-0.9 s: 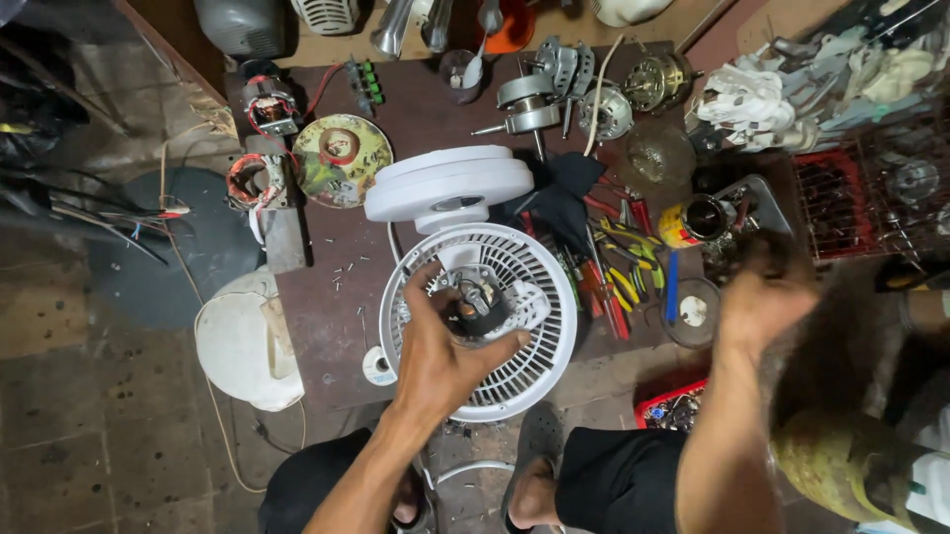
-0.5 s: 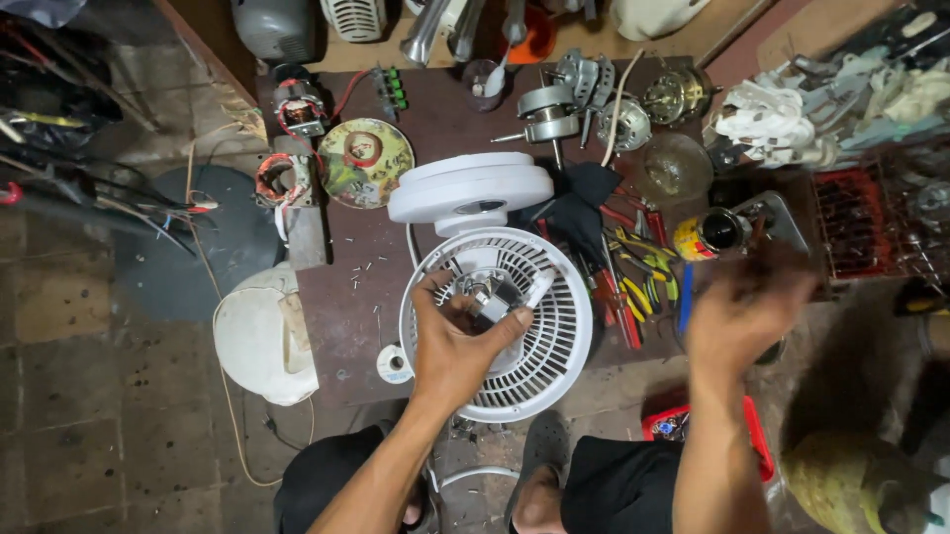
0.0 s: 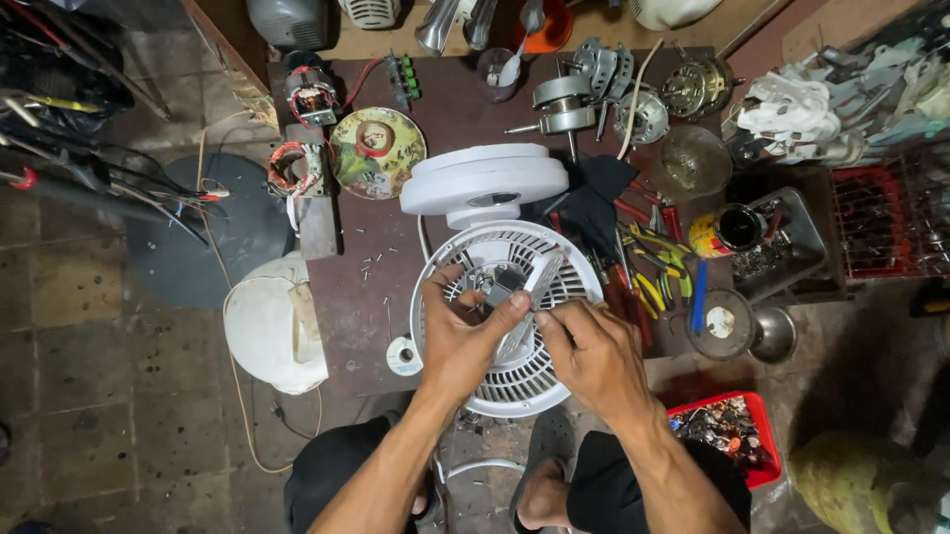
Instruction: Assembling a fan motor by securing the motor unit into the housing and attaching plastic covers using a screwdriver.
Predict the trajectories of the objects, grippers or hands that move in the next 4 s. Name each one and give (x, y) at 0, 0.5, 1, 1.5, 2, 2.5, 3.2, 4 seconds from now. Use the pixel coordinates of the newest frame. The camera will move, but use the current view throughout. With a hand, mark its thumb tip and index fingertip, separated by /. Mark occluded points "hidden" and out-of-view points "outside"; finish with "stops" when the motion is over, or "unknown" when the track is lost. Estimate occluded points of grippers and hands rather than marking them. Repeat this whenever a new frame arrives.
fan motor with white perforated plastic cover: (509, 297) (507, 296) (510, 297) (519, 303) (522, 310) (534, 315) (507, 310) (518, 309)
left hand: (521, 298)/(456, 271) (523, 297)/(455, 271) (530, 304)/(459, 271) (517, 291)/(477, 284) (467, 291)/(472, 291) (414, 280)/(390, 260) (431, 285)/(428, 278) (482, 346)/(481, 342)
right hand: (542, 315)/(551, 331) (537, 329)/(553, 303) (544, 311)/(566, 334) (544, 325)/(565, 302) (513, 364)/(562, 289) (512, 355)/(570, 292) (474, 349)/(531, 297) (490, 348)/(551, 295)

